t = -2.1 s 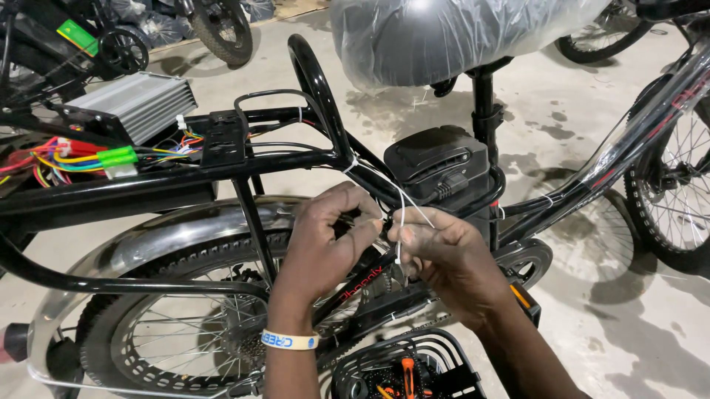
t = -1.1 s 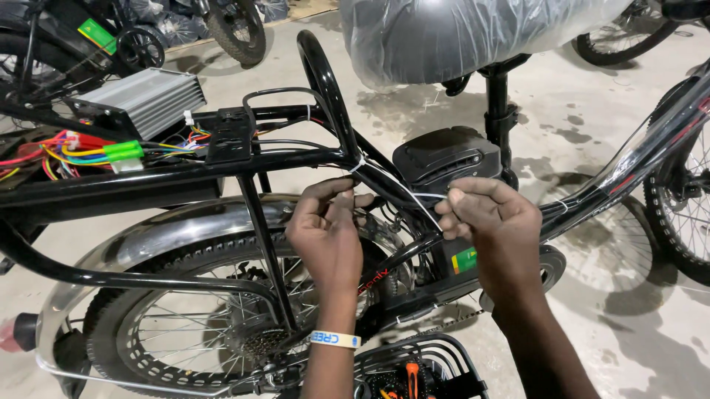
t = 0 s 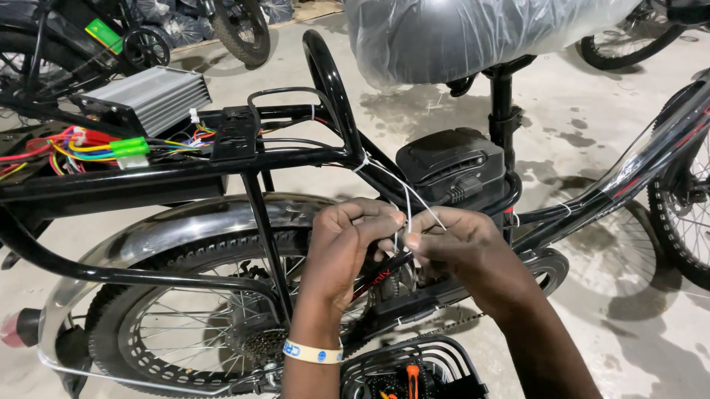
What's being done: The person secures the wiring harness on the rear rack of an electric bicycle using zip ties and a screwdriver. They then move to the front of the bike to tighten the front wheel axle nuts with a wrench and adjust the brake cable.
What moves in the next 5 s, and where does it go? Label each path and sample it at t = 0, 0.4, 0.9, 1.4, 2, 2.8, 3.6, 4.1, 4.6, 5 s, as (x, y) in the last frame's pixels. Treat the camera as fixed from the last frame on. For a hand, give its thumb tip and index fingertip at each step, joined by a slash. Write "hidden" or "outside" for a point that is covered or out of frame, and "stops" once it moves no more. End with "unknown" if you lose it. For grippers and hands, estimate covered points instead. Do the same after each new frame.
white zip tie: (407, 213) (418, 213) (422, 216) (418, 214) (418, 200) (400, 220) (400, 182) (395, 187) (400, 174) (397, 166)
left hand: (401, 220)/(399, 213) (407, 217)/(401, 214) (408, 213)/(396, 210) (410, 211)/(396, 211) (408, 213)/(399, 214) (417, 281)/(387, 253) (378, 166)/(378, 194) (388, 171)/(390, 190) (396, 164)/(384, 183) (390, 181)/(388, 184)
right hand: (411, 242)/(408, 240) (413, 236)/(407, 230) (420, 234)/(419, 233) (415, 241)/(415, 239) (414, 219)/(413, 217) (407, 206)/(412, 214) (399, 221)/(389, 223) (389, 231)/(379, 230) (396, 236)/(393, 216) (378, 208)/(381, 213)

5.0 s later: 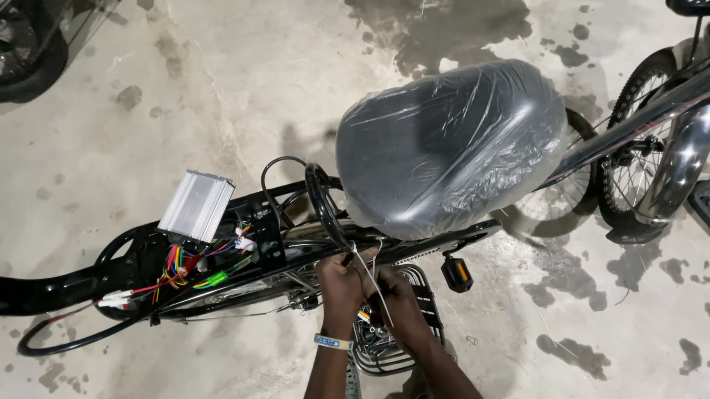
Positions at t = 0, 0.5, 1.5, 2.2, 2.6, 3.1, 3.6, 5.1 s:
black cable: (277, 160) (277, 160) (277, 160) (277, 160) (277, 160) (281, 158) (279, 164) (293, 172)
multicolored wiring harness: (184, 267) (184, 267) (184, 267) (184, 267) (184, 267) (175, 258) (167, 258) (165, 268)
left hand: (375, 253)/(374, 252) (369, 242)/(357, 275) (368, 238)/(352, 273) (329, 275)/(329, 270) (237, 242)/(241, 221) (222, 262)/(229, 239) (200, 294)/(207, 256) (211, 281)/(216, 261)
right hand: (368, 281)/(369, 293) (383, 273)/(374, 290) (398, 248)/(391, 271) (384, 250)/(392, 223) (311, 222)/(311, 241) (265, 195)/(272, 196) (274, 217)/(279, 225) (282, 212)/(288, 216)

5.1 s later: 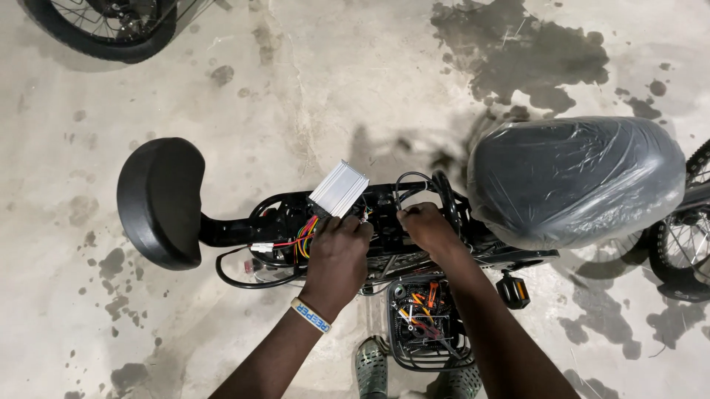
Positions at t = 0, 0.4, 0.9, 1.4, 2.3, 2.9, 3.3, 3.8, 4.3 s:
black cable: (409, 174) (410, 175) (416, 195) (415, 196) (418, 203) (418, 194) (418, 196) (417, 206) (411, 206)
left hand: (357, 252)/(366, 236) (360, 252)/(363, 239) (364, 260)/(364, 239) (355, 266)/(356, 249) (356, 297)/(360, 268) (381, 273)/(365, 257) (375, 276)/(376, 255) (356, 271)/(357, 257) (320, 258)/(322, 242)
right hand: (404, 206)/(401, 210) (399, 201)/(396, 202) (404, 225)/(404, 224) (403, 209)/(401, 222) (402, 195)/(411, 196) (404, 186)/(414, 187) (399, 191)/(409, 194) (412, 197)/(414, 196) (410, 237)/(401, 216)

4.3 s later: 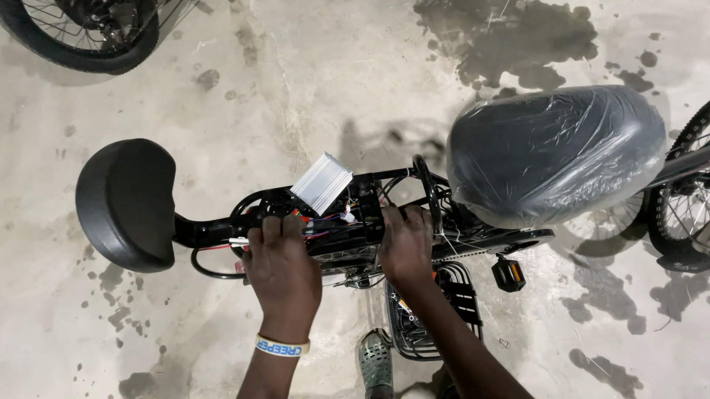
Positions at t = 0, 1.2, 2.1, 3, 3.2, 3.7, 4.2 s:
multicolored wiring harness: (304, 223) (285, 231) (285, 231) hidden hidden hidden hidden
left hand: (299, 251)/(299, 235) (506, 214)/(518, 176) (630, 205)/(624, 118) (641, 202)/(617, 109) (645, 203)/(622, 109) outside outside
right hand: (391, 225)/(382, 204) (436, 251)/(437, 233) (630, 238)/(655, 192) (684, 228)/(684, 187) (677, 238)/(667, 195) outside outside

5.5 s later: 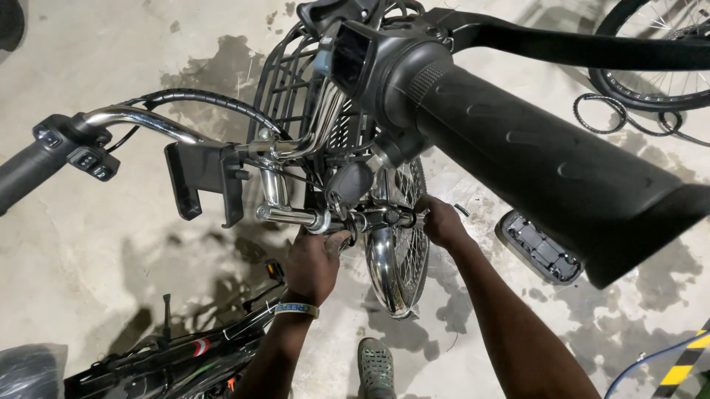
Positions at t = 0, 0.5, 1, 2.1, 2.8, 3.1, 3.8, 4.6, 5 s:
small dark wrench: hidden hidden hidden (469, 234) (443, 199) (422, 193) (444, 197) (440, 217) (440, 217)
left hand: (343, 236)/(323, 230) (347, 232)/(324, 232) (344, 235)/(323, 248) (459, 220)/(458, 208) (426, 208)/(423, 208) (427, 207)/(424, 207) (433, 233)/(428, 229) (431, 223)/(429, 225) (438, 232)/(437, 233)
right hand: (424, 217)/(416, 207) (420, 260)/(416, 234) (413, 240)/(413, 209) (459, 228)/(458, 231) (436, 196)/(433, 200) (419, 196)/(418, 196) (434, 194)/(428, 197) (440, 199)/(432, 211) (436, 212)/(435, 217)

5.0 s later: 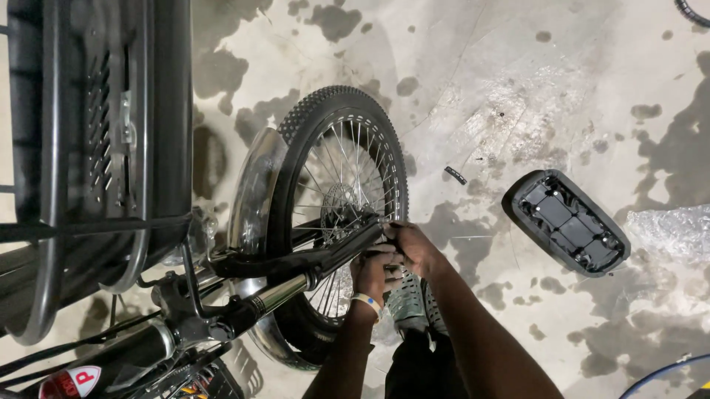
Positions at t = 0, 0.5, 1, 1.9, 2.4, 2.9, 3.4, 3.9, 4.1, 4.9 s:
small dark wrench: (389, 234) (390, 197) (377, 200) (381, 199) (400, 219) (395, 234) (388, 230) (387, 206) (375, 205) (418, 197)
left hand: (390, 251)/(392, 248) (365, 257)/(355, 250) (364, 225)/(368, 225) (374, 235)/(390, 231) (385, 245)/(381, 249) (395, 280)/(408, 284) (358, 262)/(374, 270) (363, 240)/(376, 247) (363, 241)/(368, 239) (366, 255)/(373, 253)
right hand: (383, 226)/(383, 232) (382, 184)/(377, 194) (365, 203)/(360, 198) (363, 213)/(363, 202) (394, 213)/(387, 216) (378, 239)/(378, 237) (379, 245)/(397, 210) (378, 193)/(380, 193) (353, 209)/(358, 204) (407, 191)/(402, 190)

